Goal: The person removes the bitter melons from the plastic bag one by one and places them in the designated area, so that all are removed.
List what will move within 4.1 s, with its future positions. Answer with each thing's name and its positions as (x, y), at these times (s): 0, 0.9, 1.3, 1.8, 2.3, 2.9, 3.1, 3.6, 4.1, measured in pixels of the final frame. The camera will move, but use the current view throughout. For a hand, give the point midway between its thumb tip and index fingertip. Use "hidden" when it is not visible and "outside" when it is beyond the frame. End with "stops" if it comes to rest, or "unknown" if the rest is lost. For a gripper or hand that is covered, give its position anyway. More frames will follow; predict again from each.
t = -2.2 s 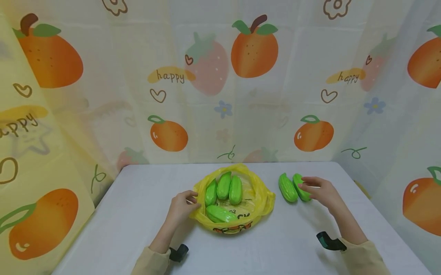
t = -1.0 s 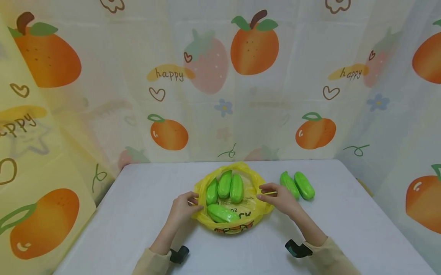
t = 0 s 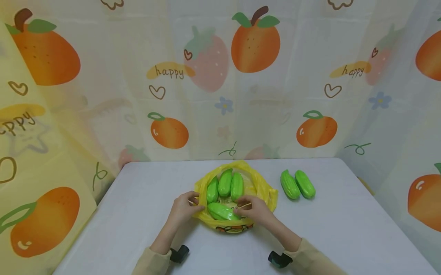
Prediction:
green bitter melon: (223, 212) (222, 213) (222, 213) (221, 215) (223, 214) (227, 208) (229, 205) (237, 200) (248, 192)
right hand: (230, 206) (226, 212) (224, 214) (223, 217) (225, 216) (229, 211) (230, 208) (237, 203) (250, 197)

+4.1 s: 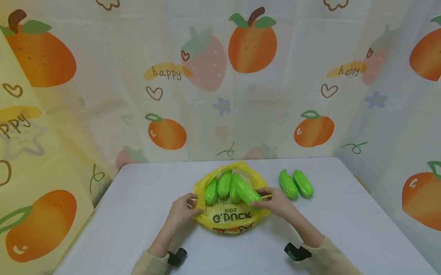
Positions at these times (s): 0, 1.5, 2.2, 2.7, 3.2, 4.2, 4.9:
green bitter melon: (247, 192) (274, 185) (290, 181) (300, 181) (309, 181) (321, 181) (322, 183)
right hand: (249, 197) (275, 190) (291, 186) (299, 185) (308, 185) (321, 185) (322, 187)

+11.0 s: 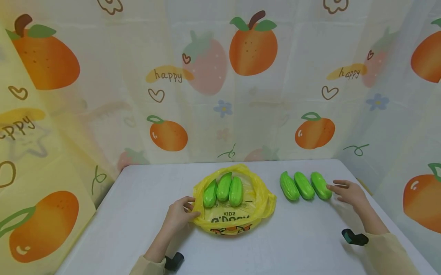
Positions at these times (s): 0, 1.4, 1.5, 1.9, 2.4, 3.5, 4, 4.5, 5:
right hand: (326, 183) (299, 175) (296, 175) (287, 174) (276, 173) (252, 172) (243, 175) (238, 177) (236, 181)

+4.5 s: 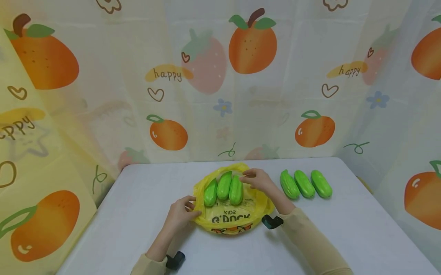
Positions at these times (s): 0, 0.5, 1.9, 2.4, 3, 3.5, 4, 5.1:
right hand: (238, 176) (236, 179) (235, 188) (233, 191) (233, 191) (233, 189) (234, 188) (238, 186)

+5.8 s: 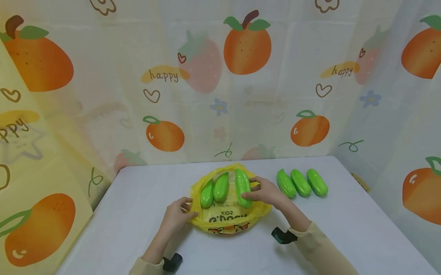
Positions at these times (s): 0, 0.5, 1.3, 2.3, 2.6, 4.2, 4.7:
green bitter melon: (243, 189) (250, 191) (262, 195) (274, 203) (277, 205) (292, 215) (296, 217)
right hand: (241, 187) (248, 189) (260, 194) (272, 202) (275, 204) (289, 214) (294, 215)

